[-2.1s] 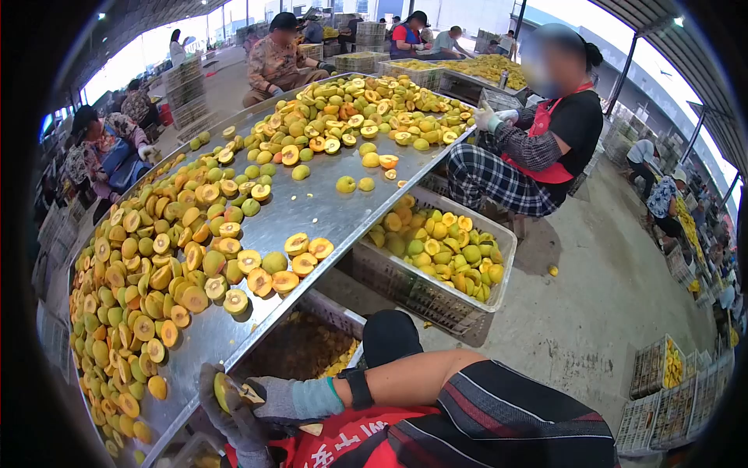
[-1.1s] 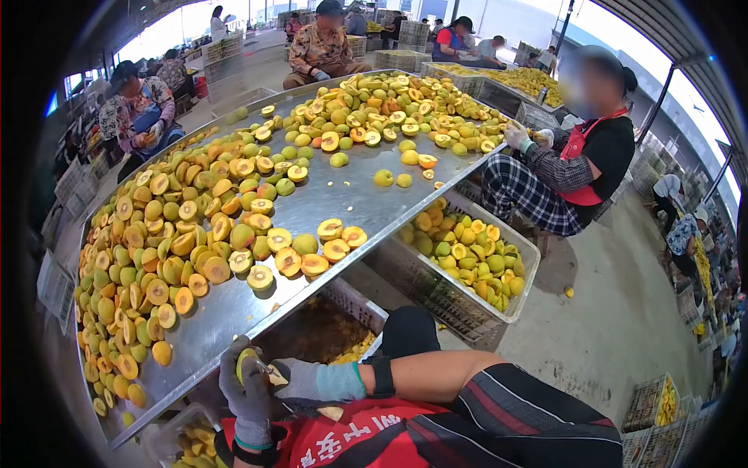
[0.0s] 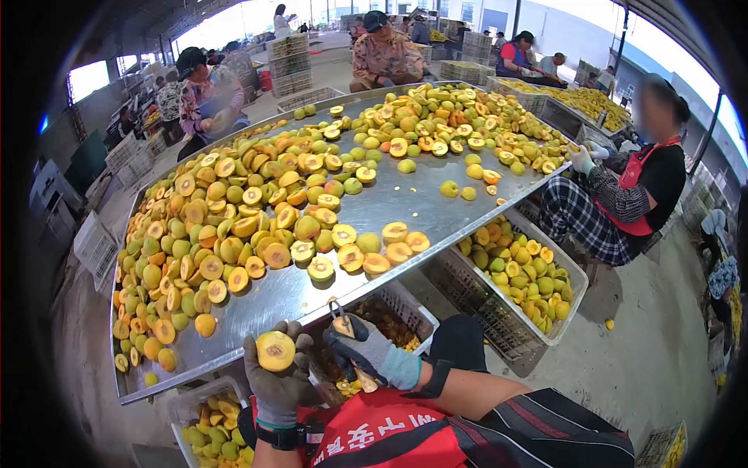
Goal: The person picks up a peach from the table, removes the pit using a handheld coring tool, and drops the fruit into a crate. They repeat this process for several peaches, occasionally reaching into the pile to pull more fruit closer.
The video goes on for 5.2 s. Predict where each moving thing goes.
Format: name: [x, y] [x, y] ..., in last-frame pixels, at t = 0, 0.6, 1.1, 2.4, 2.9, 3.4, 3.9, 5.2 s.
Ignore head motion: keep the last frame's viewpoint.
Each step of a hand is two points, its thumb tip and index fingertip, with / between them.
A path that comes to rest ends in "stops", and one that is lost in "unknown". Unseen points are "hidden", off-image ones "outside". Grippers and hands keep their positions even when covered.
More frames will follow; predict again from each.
wooden-handled coring tool: [349, 342] [355, 350] [331, 354] [322, 368] [323, 371] [329, 371] [327, 374] [329, 380]
yellow peach half: [275, 350] [285, 350] [295, 349] [282, 360] [283, 365] [295, 368] [299, 365] [300, 360]
left hand: [247, 336]/[283, 323] [255, 339]/[296, 328] [269, 342]/[298, 326] [271, 375]/[294, 328] [273, 379]/[295, 336] [275, 356]/[301, 343] [283, 351]/[303, 342] [305, 353]/[309, 342]
right hand: [329, 335]/[330, 334] [335, 336]/[331, 337] [324, 368]/[324, 345] [319, 383]/[319, 358] [320, 387]/[321, 363] [322, 389]/[323, 372] [320, 393]/[317, 385] [313, 391]/[319, 393]

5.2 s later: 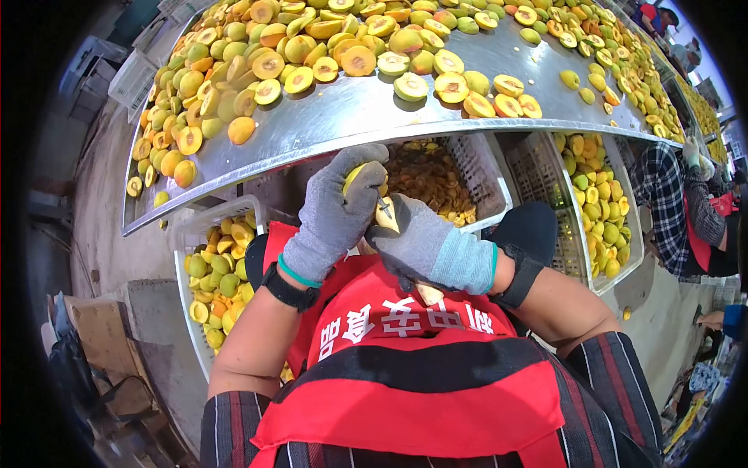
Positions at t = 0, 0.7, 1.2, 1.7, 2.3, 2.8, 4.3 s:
wooden-handled coring tool: [390, 221] [395, 238] [368, 259] [351, 247] [327, 254] [320, 249] [339, 230]
yellow peach half: [363, 181] [357, 182] [352, 207] [327, 200] [305, 213] [304, 203] [330, 195]
left hand: [375, 171]/[385, 159] [379, 180]/[390, 176] [364, 221]/[361, 204] [338, 205]/[337, 201] [311, 206]/[311, 195] [314, 195]/[326, 184] [320, 168]/[332, 163]
right hand: [364, 230]/[370, 236] [374, 253]/[379, 241] [359, 272]/[362, 272] [337, 257]/[340, 253] [315, 264]/[323, 267] [310, 266]/[316, 264] [316, 244]/[325, 246]

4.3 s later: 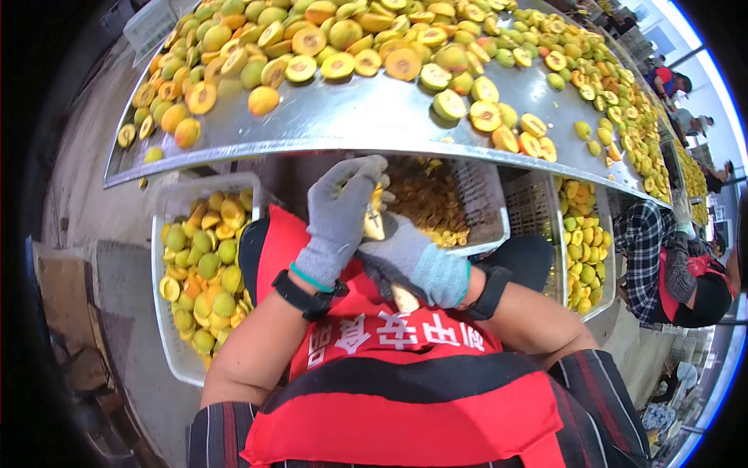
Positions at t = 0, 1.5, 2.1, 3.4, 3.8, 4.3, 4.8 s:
wooden-handled coring tool: [378, 234] [387, 229] [380, 217] [379, 257] [435, 252] [438, 245] [451, 235]
yellow peach half: [375, 197] [387, 198] [380, 175] [365, 203] [361, 190] [380, 202] [207, 255]
left hand: [374, 166]/[382, 163] [399, 181]/[408, 187] [376, 147]/[397, 153] [335, 160]/[382, 174] [319, 159]/[373, 163] [380, 181]/[391, 175] [202, 257]/[195, 242]
right hand: [351, 245]/[357, 248] [367, 246]/[367, 251] [356, 230]/[368, 243] [373, 303]/[363, 291] [433, 222]/[409, 243] [441, 211]/[417, 238] [462, 201]/[432, 218]

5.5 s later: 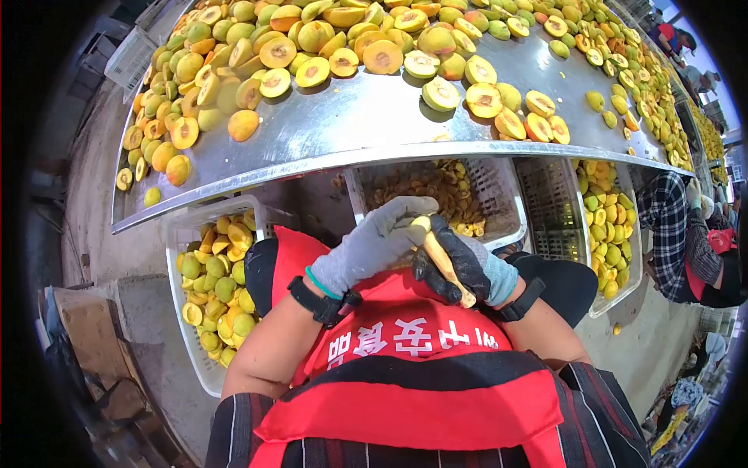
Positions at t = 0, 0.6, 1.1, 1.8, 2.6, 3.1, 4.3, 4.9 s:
wooden-handled coring tool: [441, 259] [454, 209] hidden hidden [550, 247] [523, 251] [454, 208] [467, 212]
green-skinned peach half: [441, 95] [441, 95] [441, 95] [441, 95] [455, 109] [477, 240] [413, 186] [424, 196]
left hand: [423, 228]/[434, 208] [279, 183]/[295, 185] [330, 342]/[331, 342] [324, 330]/[322, 326] [472, 137]/[471, 110] [500, 254]/[496, 197] [450, 189]/[441, 155] [429, 178]/[436, 158]
right hand: [443, 217]/[419, 262] [441, 196]/[439, 205] [474, 211]/[476, 212] [467, 203]/[469, 200] [547, 237]/[534, 230] [515, 243]/[496, 225] [451, 231]/[459, 210] [449, 233]/[451, 225]

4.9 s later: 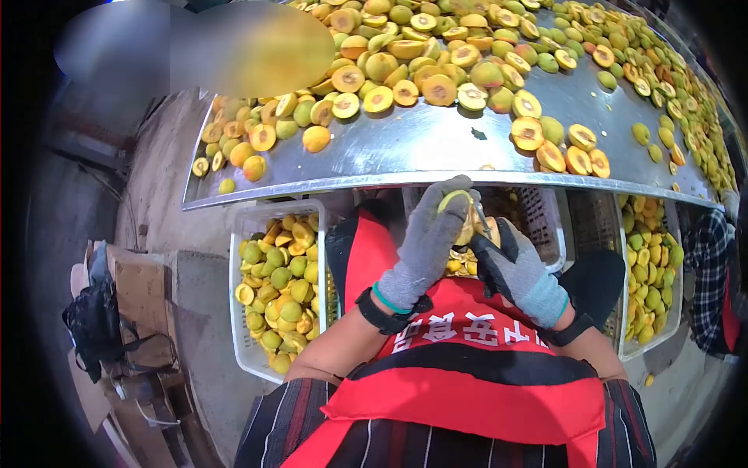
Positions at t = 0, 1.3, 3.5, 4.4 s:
wooden-handled coring tool: [491, 232] [478, 241] [521, 254] [471, 217]
green-skinned peach half: [458, 215] [455, 207] [344, 225] hidden
orange peach half: [316, 138] [316, 138] [316, 138] [398, 181]
left hand: [456, 198]/[467, 183] [449, 179]/[469, 168] [350, 210]/[344, 196] [370, 155]/[408, 152]
right hand: [472, 247]/[478, 242] [460, 261]/[458, 247] [504, 260]/[505, 263] [461, 230]/[464, 224]

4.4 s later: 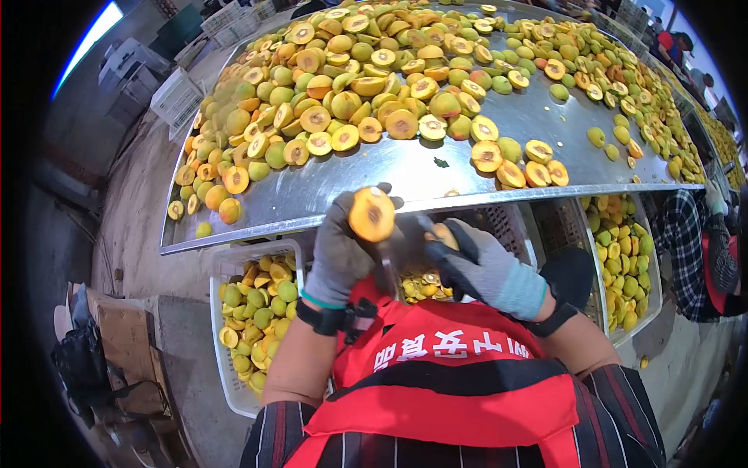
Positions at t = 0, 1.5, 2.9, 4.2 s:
wooden-handled coring tool: [443, 240] [449, 256] [459, 263] [465, 282]
orange peach half: [372, 214] [415, 222] [444, 224] [463, 216]
left hand: [345, 193]/[380, 187] [434, 211]/[443, 211] [426, 196]/[448, 204] [435, 189]/[479, 202]
right hand: [435, 252]/[437, 247] [435, 275]/[432, 274] [439, 269]/[444, 284] [462, 300]/[464, 275]

